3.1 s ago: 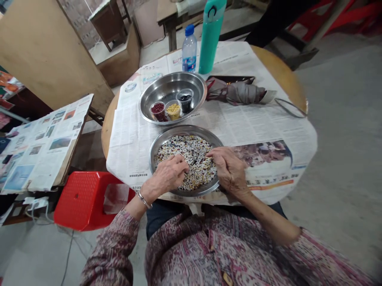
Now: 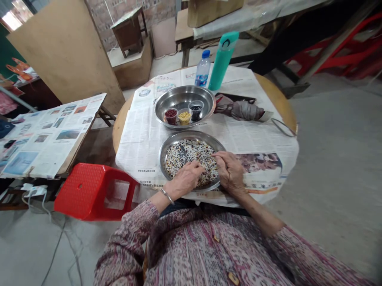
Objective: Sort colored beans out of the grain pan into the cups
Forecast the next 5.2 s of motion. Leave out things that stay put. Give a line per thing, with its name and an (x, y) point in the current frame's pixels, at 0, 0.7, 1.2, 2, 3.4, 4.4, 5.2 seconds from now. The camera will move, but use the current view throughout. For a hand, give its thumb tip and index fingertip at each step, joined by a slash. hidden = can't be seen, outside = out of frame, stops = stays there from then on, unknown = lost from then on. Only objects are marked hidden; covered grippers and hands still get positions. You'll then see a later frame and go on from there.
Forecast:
left hand: (197, 174)/(205, 173) (179, 162)/(188, 162) (173, 167)/(176, 173) (174, 167)/(175, 170) stops
right hand: (218, 157)/(211, 157) (216, 158)/(209, 157) (191, 182)/(192, 187) (187, 169)/(186, 172) (176, 162)/(174, 156) (181, 171)/(181, 173) (180, 166)/(174, 161)

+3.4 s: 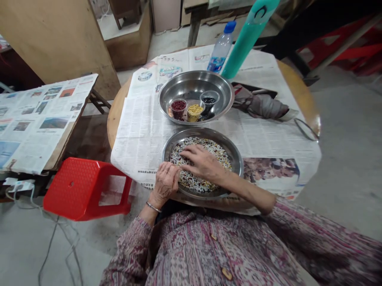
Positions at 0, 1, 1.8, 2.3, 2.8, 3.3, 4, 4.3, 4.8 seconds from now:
right hand: (182, 164)/(179, 156) (186, 173)/(186, 176) (185, 168)/(179, 162) (207, 158)/(199, 160) (197, 169)/(190, 172) (201, 177)/(194, 180) (194, 157)/(184, 158) (209, 148)/(201, 148) (195, 162)/(189, 160)

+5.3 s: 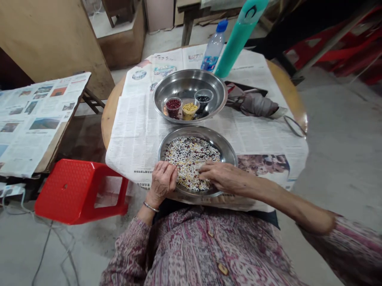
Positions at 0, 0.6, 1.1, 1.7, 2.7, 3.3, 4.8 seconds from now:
left hand: (177, 169)/(178, 172) (176, 169)/(177, 173) (175, 170)/(177, 168) (174, 169)/(176, 166) (174, 169)/(176, 166) (172, 168)/(175, 165) (203, 179)/(212, 176)
right hand: (211, 178)/(204, 185) (188, 157)/(184, 153) (181, 184)/(174, 186) (175, 160)/(171, 150) (195, 170)/(180, 166) (191, 158)/(185, 161) (214, 170)/(206, 165)

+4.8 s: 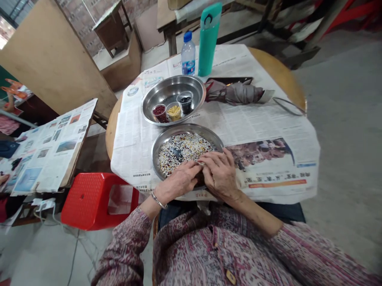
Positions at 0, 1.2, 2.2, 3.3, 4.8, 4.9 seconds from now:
left hand: (197, 177)/(205, 173) (187, 158)/(191, 155) (183, 154)/(187, 153) (179, 178)/(186, 182) (174, 156)/(177, 152) (172, 155)/(180, 153)
right hand: (204, 166)/(195, 162) (208, 165)/(198, 158) stops

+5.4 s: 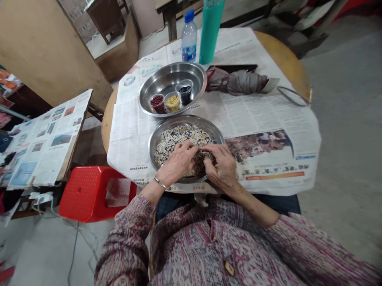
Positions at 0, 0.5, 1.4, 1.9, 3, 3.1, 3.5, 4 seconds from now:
left hand: (190, 158)/(199, 152) (189, 164)/(194, 165) (197, 161)/(204, 155) (174, 155)/(181, 156) (194, 145)/(199, 142) (185, 148)/(191, 147) (188, 157)/(173, 138) (205, 152)/(206, 134)

